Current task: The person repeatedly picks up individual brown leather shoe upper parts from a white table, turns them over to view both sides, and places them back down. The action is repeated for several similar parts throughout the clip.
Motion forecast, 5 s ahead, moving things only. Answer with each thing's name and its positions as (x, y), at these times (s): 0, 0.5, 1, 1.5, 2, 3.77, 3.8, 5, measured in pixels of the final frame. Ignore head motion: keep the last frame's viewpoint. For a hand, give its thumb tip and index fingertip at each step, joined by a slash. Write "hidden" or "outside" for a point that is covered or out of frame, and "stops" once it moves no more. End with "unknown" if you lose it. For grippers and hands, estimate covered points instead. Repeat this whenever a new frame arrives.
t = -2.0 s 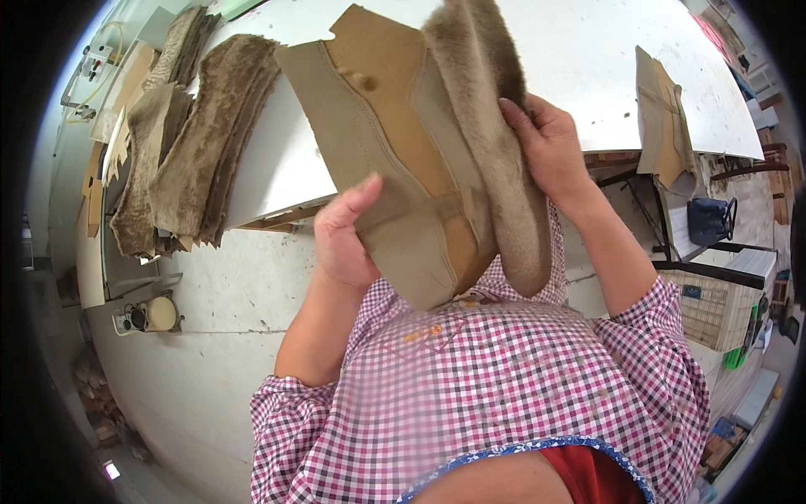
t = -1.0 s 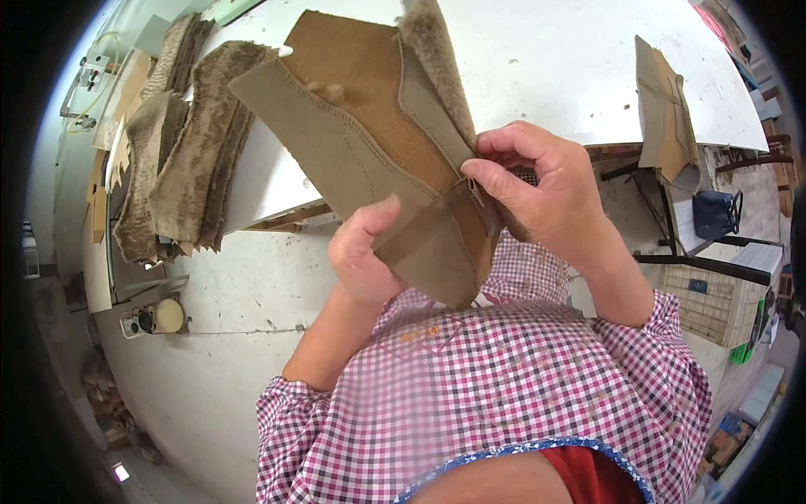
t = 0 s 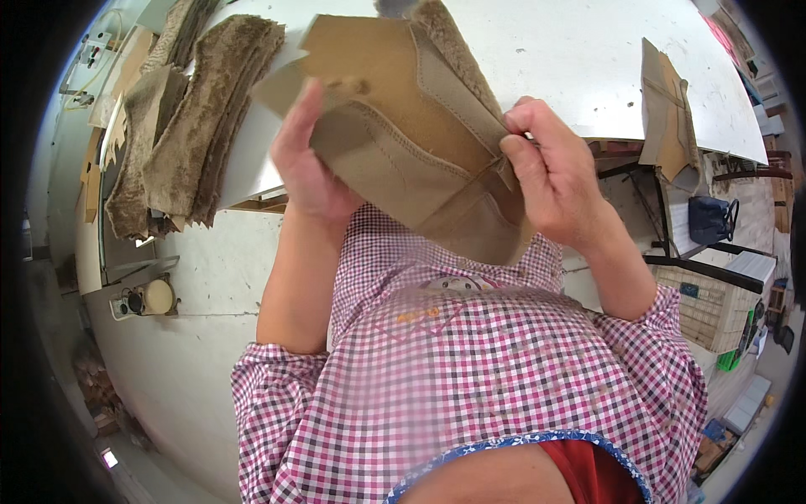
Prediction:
brown leather shoe upper with fur lining: (422, 151) (425, 157) (450, 179) (417, 167) (412, 180) (458, 194) (460, 195) (436, 135)
left hand: (305, 96)/(352, 74) (345, 113)/(389, 94) (369, 157)/(409, 145) (343, 138)/(383, 109) (332, 161)/(370, 118) (417, 179)/(452, 159) (420, 179)/(457, 160) (440, 230)/(457, 200)
right hand: (502, 142)/(505, 139) (530, 73)/(492, 68) (466, 102)/(460, 113) (497, 161)/(513, 131) (485, 190)/(492, 166) (500, 177)/(536, 192) (503, 178)/(539, 192) (524, 133)/(484, 163)

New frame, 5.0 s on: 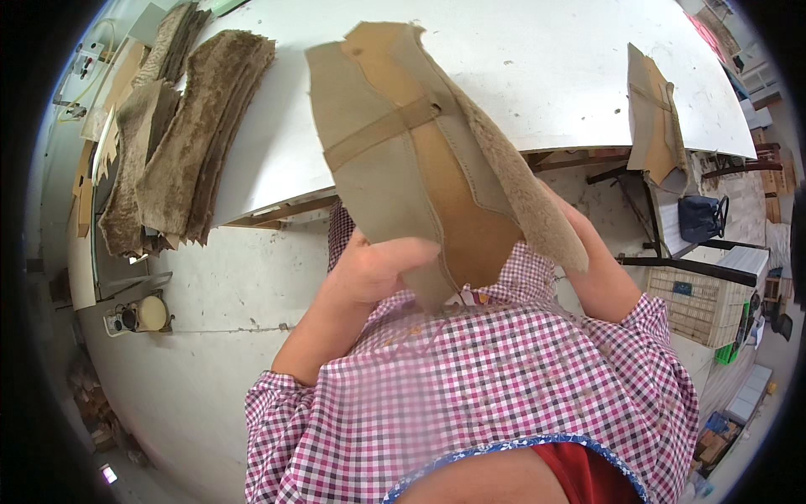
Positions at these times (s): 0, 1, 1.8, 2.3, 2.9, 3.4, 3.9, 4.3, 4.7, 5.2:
brown leather shoe upper with fur lining: (422, 151) (376, 155) (374, 132) (360, 130) (363, 131) (375, 129) (394, 143) (421, 132) (449, 119) (476, 127)
left hand: (427, 247)/(443, 215) (408, 229)/(395, 218) (403, 225)/(416, 182) (411, 202)/(399, 161) (423, 198)/(415, 175) (435, 207)/(418, 165) (453, 220)/(434, 180) (471, 230)/(455, 192) (482, 241)/(469, 206) (483, 254)/(474, 223)
right hand: (510, 145)/(471, 176) (524, 131)/(525, 105) (491, 208)/(492, 193) (487, 198)/(486, 187) (472, 184)/(486, 158) (472, 190)/(476, 178) (481, 181)/(480, 175) (503, 168)/(497, 164) (527, 116)/(520, 121) (589, 43)/(564, 48)

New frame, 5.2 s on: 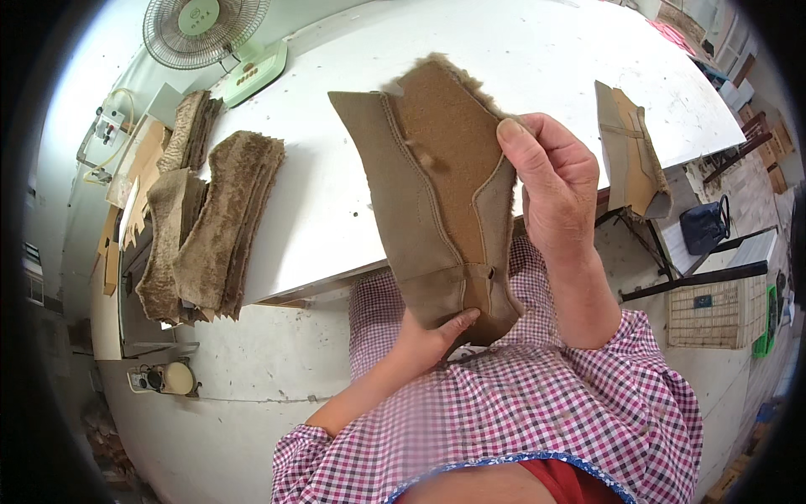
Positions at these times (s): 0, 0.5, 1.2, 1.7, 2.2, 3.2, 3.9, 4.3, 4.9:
brown leather shoe upper with fur lining: (447, 214) (407, 152) (424, 210) (422, 215) (429, 216) (435, 215) (424, 194) (413, 173) (393, 197)
left hand: (476, 315)/(467, 290) (320, 218)/(317, 202) (340, 232)/(360, 221) (344, 216)/(337, 221) (345, 219)/(338, 218) (366, 207)/(345, 181) (391, 191)/(384, 176) (385, 194)/(383, 173) (342, 228)/(343, 209)
right hand: (510, 129)/(494, 139) (505, 75)/(477, 89) (447, 209)/(427, 198) (432, 234)/(421, 209) (392, 234)/(392, 194) (477, 192)/(495, 147) (457, 180)/(450, 161) (458, 171)/(445, 150) (449, 182)/(441, 172)

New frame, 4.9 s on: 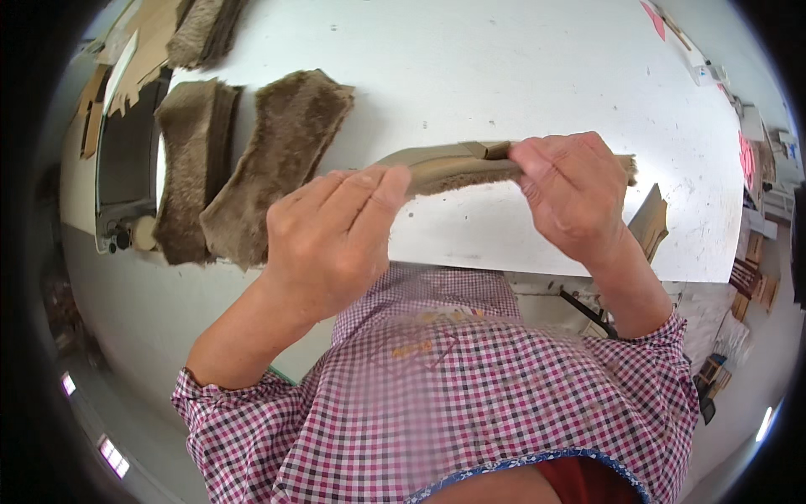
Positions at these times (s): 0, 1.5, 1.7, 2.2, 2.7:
brown leather shoe upper with fur lining: (460, 166) (437, 184) (440, 189) (297, 108) (381, 132)
stack of fur-lined brown shoe uppers: (280, 157) (415, 156) (419, 153) (272, 98) (339, 127)
stack of fur-lined brown shoe uppers: (193, 166) (193, 166) (193, 166) (237, 137) (265, 122)
left hand: (384, 188)/(398, 167) (420, 180)/(388, 159) (426, 187)/(394, 163) (247, 82)/(248, 87) (297, 79)/(309, 111)
right hand: (520, 166)/(521, 154) (463, 166)/(453, 165) (468, 172)/(455, 176) (312, 83)/(314, 86) (370, 81)/(350, 95)

